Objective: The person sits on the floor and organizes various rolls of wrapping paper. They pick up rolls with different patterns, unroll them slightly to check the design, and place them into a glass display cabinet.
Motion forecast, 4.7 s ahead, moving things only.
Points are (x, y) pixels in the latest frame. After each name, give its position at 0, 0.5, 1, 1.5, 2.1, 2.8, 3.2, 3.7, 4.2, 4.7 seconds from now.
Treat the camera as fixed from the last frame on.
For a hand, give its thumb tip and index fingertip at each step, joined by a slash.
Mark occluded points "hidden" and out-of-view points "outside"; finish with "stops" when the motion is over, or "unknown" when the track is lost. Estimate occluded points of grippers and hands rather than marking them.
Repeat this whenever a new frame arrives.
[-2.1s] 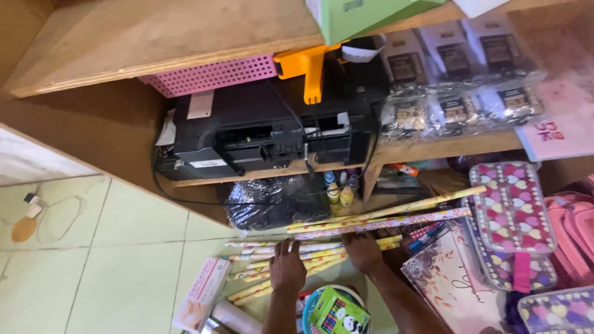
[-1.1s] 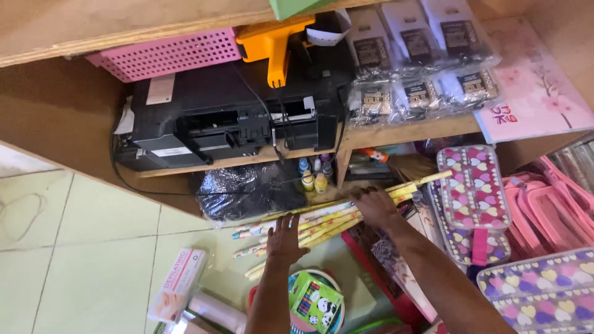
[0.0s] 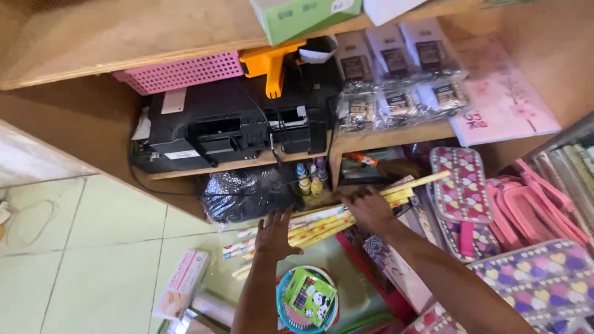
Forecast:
bundle of yellow patterned wrapping paper rolls: (327, 223) (336, 237) (435, 283) (481, 279) (453, 270) (436, 270) (428, 273) (424, 275) (422, 280) (420, 296)
left hand: (301, 255)/(288, 206) (302, 255)/(291, 209) (364, 306)/(374, 240) (394, 289)/(413, 228) (390, 285)/(384, 244) (363, 280)/(355, 238) (362, 285)/(352, 239) (357, 287)/(349, 243) (360, 294)/(352, 243) (368, 253)/(362, 222)
right hand: (359, 215)/(344, 198) (375, 217)/(353, 197) (469, 278)/(465, 247) (522, 279)/(514, 249) (492, 264)/(482, 238) (482, 275)/(477, 232) (480, 281)/(473, 233) (473, 271)/(471, 235) (483, 252)/(471, 230) (519, 260)/(514, 235)

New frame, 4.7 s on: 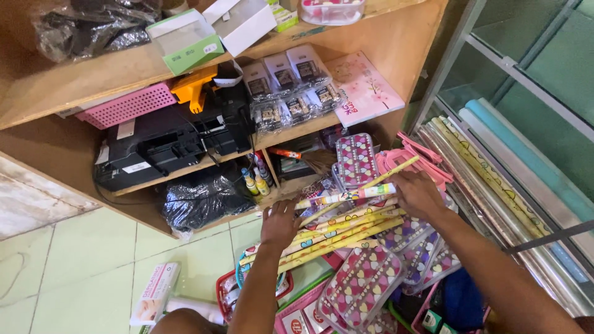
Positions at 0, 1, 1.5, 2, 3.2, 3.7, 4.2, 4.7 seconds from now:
white cartoon-print wrapping paper roll: (345, 196) (365, 189) (355, 206) (359, 204) (370, 202) (358, 205) (354, 201) (341, 203)
left hand: (302, 220)/(294, 198) (325, 198)/(323, 186) (343, 215)/(341, 197) (348, 211)/(343, 203) (354, 214)/(353, 200) (352, 216)/(355, 202) (347, 210)/(349, 198) (341, 210)/(343, 189)
right hand: (399, 196)/(392, 180) (423, 192)/(411, 171) (402, 212)/(394, 197) (399, 208)/(396, 196) (400, 207)/(398, 192) (396, 212)/(397, 196) (409, 207)/(404, 193) (419, 204)/(415, 192)

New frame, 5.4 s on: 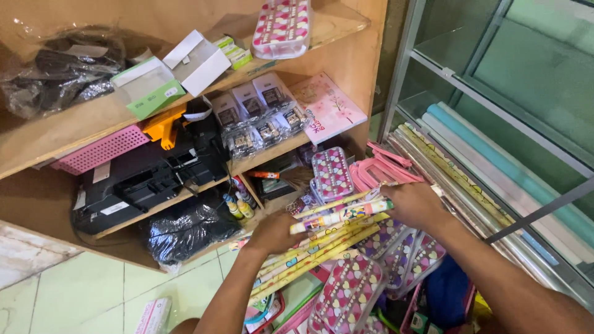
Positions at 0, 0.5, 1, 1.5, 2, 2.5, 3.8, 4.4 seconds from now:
white cartoon-print wrapping paper roll: (336, 217) (305, 215) (302, 215) (306, 219) (308, 218) (320, 209) (378, 192) (356, 212)
left hand: (308, 232)/(303, 226) (324, 233)/(320, 207) (314, 223)/(313, 204) (313, 222)/(313, 212) (319, 223)/(318, 213) (314, 227)/(311, 206) (312, 221)/(301, 217) (330, 225)/(322, 201)
right hand: (387, 210)/(383, 194) (372, 226)/(373, 214) (378, 206)/(375, 191) (376, 212)/(373, 199) (374, 212)/(371, 200) (384, 201)/(380, 194) (384, 200)/(376, 185) (357, 221)/(351, 204)

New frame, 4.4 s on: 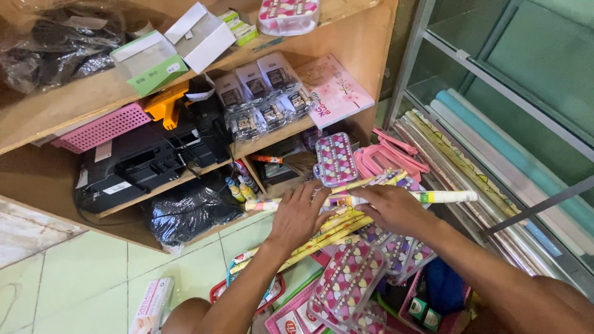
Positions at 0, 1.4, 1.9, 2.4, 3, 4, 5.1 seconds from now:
white cartoon-print wrapping paper roll: (360, 200) (289, 198) (297, 199) (298, 201) (329, 197) (354, 193) (349, 200)
left hand: (333, 214)/(325, 189) (301, 200)/(297, 193) (303, 200)/(299, 197) (304, 202)/(301, 195) (314, 208)/(309, 200) stops
right hand: (360, 210)/(354, 192) (389, 187)/(384, 171) (395, 175)/(395, 152) (394, 183)/(400, 144) (371, 193)/(364, 173) (379, 199)/(369, 185) (371, 205)/(373, 190)

